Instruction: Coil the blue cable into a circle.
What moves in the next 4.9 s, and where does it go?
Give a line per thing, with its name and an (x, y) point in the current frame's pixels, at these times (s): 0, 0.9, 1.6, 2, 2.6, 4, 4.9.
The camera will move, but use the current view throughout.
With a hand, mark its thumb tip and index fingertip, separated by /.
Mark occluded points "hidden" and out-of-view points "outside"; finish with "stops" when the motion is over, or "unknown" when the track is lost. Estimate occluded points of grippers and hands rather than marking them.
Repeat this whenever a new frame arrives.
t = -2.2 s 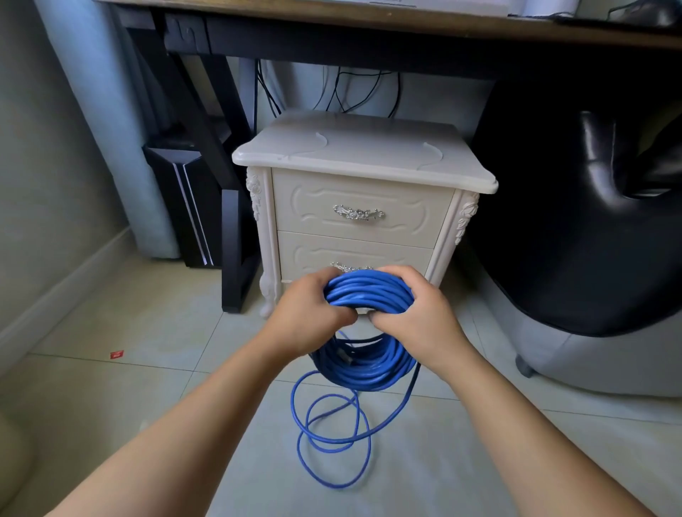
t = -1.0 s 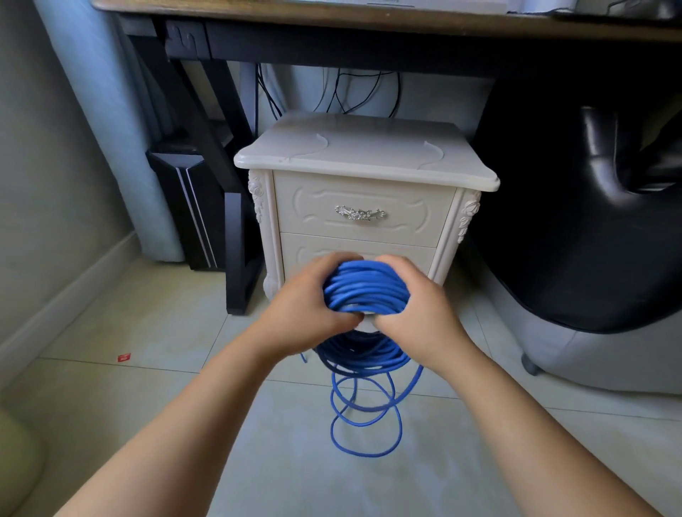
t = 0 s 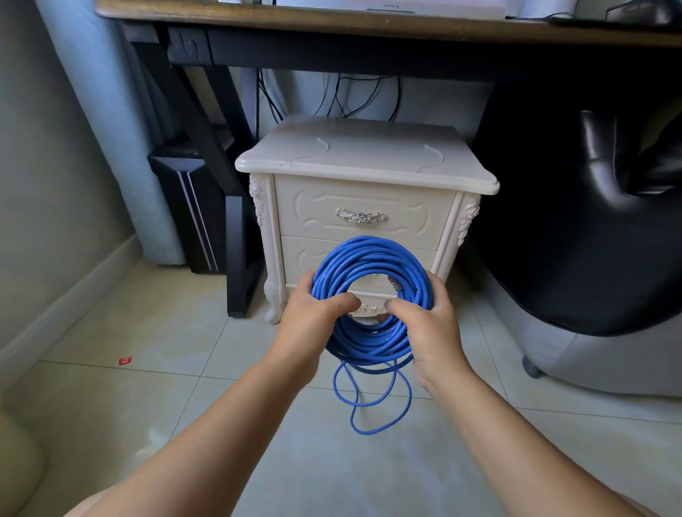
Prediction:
blue cable: (371, 301) (368, 325) (366, 298) (360, 330) (356, 295) (357, 292) (359, 331)
left hand: (356, 305)/(346, 287) (346, 317)/(345, 295) (356, 296)/(344, 275) (346, 320)/(355, 285) (334, 289)/(328, 273) (336, 296)/(332, 281) (346, 325)/(349, 291)
right hand: (388, 306)/(399, 270) (365, 304)/(376, 261) (385, 311)/(387, 266) (376, 324)/(358, 274) (360, 302)/(379, 269) (368, 296)/(378, 276) (369, 325)/(371, 267)

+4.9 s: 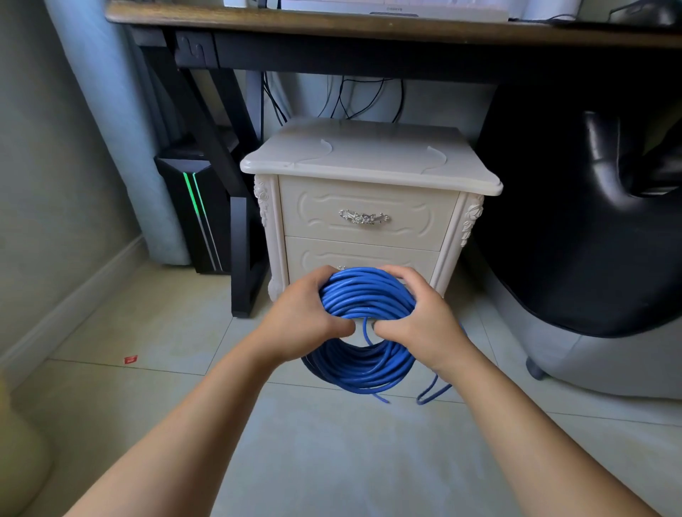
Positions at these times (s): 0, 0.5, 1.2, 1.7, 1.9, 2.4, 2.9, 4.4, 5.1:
blue cable: (362, 330) (362, 286) (370, 325) (374, 312) (360, 282) (377, 294) (370, 336) (371, 319) (379, 285)
left hand: (349, 324)/(352, 291) (341, 288)/(332, 277) (364, 322)/(362, 280) (354, 311)/(353, 290) (343, 287)/(337, 277) (364, 291)/(354, 275) (353, 325)/(355, 305) (352, 318)/(345, 294) (362, 285)/(358, 281)
right hand: (373, 324)/(375, 267) (372, 295)/(384, 274) (387, 323)/(381, 282) (382, 300)/(390, 269) (376, 300)/(384, 278) (400, 312)/(400, 281) (380, 325)/(372, 280) (382, 305)/(390, 256) (387, 303)/(399, 281)

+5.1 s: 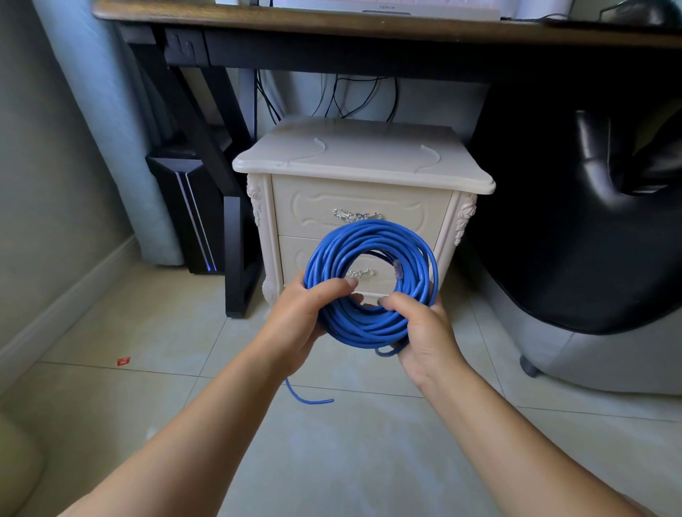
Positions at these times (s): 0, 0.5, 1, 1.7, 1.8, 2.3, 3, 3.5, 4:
blue cable: (371, 285) (359, 338) (363, 320) (369, 289) (369, 291) (359, 329) (355, 295) (359, 308) (359, 315)
left hand: (353, 284)/(350, 280) (351, 331)/(355, 283) (340, 312)/(338, 296) (356, 303)/(347, 277) (360, 302)/(345, 271) (343, 322)/(345, 298) (338, 296)/(331, 281) (357, 310)/(350, 272) (343, 311)/(344, 287)
right hand: (379, 302)/(392, 280) (376, 330)/(357, 275) (366, 304)/(380, 265) (382, 309)/(395, 273) (385, 307)/(395, 267) (372, 318)/(360, 276) (363, 303)/(383, 274) (383, 311)/(373, 256) (371, 302)/(379, 257)

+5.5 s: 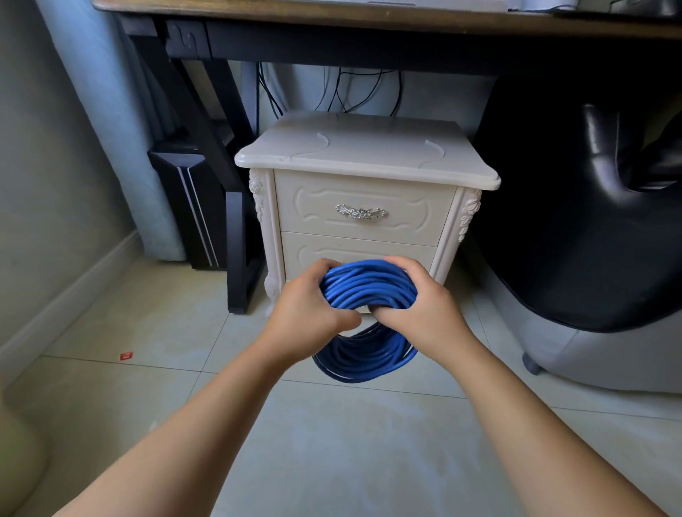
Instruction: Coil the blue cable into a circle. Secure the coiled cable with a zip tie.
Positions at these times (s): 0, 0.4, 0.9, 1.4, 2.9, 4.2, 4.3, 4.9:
blue cable: (367, 320) (364, 306) (364, 354) (367, 330) (355, 270) (357, 291) (355, 287) (348, 286)
white zip tie: (441, 153) (441, 153) (441, 153) (441, 153) (421, 145) (349, 272) stops
left hand: (350, 313)/(351, 276) (348, 306)/(341, 280) (353, 349)/(361, 312) (353, 321)/(355, 298) (336, 270)/(330, 261) (345, 293)/(339, 282) (345, 291)/(338, 275) (337, 285)/(311, 222)
right hand: (372, 307)/(380, 260) (374, 296)/(393, 262) (362, 342)/(345, 284) (375, 312)/(372, 275) (418, 167)/(415, 166) (366, 254)/(348, 264) (364, 256)/(346, 265) (364, 258)/(363, 259)

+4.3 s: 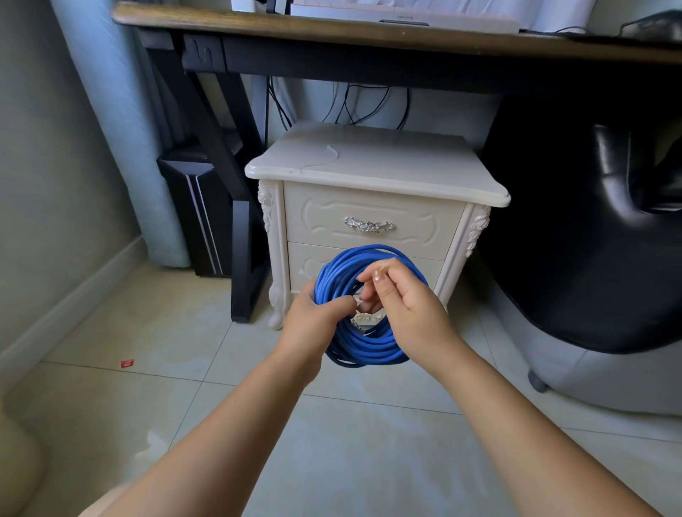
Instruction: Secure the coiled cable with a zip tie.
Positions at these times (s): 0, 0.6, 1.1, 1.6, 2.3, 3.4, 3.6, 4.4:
blue cable: (367, 305) (360, 304) (367, 311) (375, 313) (374, 313) (383, 339) (378, 338) (362, 297)
white zip tie: (360, 292) (363, 296) (380, 290) (391, 288) (389, 288) (387, 296) (377, 294) (329, 319)
left hand: (356, 309)/(349, 292) (348, 302)/(323, 237) (367, 317)/(367, 258) (370, 321)/(380, 260) (370, 320)/(383, 263) (373, 330)/(390, 271) (368, 325)/(380, 272) (328, 279)/(293, 229)
right hand: (377, 274)/(359, 283) (377, 277)/(377, 278) (377, 281)/(377, 281) (387, 293)/(380, 288) (383, 291)/(378, 289) (387, 259)/(383, 271) (390, 250)/(380, 247) (378, 298)/(383, 263)

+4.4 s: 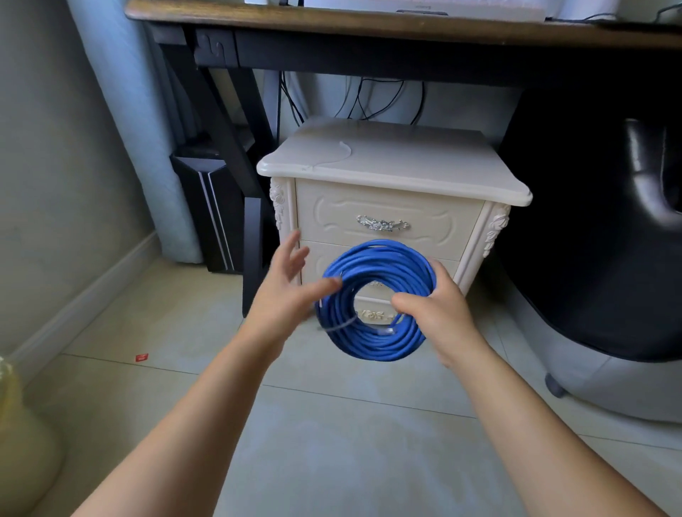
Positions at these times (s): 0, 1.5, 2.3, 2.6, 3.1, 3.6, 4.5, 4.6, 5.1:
blue cable: (376, 300) (283, 266) (342, 293) (362, 303) (390, 314) (387, 319) (390, 324) (388, 327) (386, 328)
white zip tie: (343, 324) (308, 289) (376, 320) (397, 334) (430, 358) (414, 362) (412, 368) (409, 368) (411, 374)
white zip tie: (345, 156) (352, 140) (404, 273) (402, 287) (388, 307) (389, 312) (414, 295) (408, 289) (393, 285)
left hand: (342, 281)/(306, 229) (273, 265)/(265, 251) (332, 294)/(325, 286) (350, 306)/(344, 295) (380, 322)/(380, 292) (386, 324)/(361, 255) (388, 280)/(382, 265) (369, 265)/(381, 269) (371, 283)/(381, 263)
right hand: (393, 301)/(399, 264) (323, 160)/(322, 164) (409, 257)/(392, 262) (411, 272)/(394, 280) (398, 293)/(383, 303) (407, 294)/(390, 293) (407, 294)/(393, 288) (401, 296)/(389, 292) (395, 301)/(391, 298)

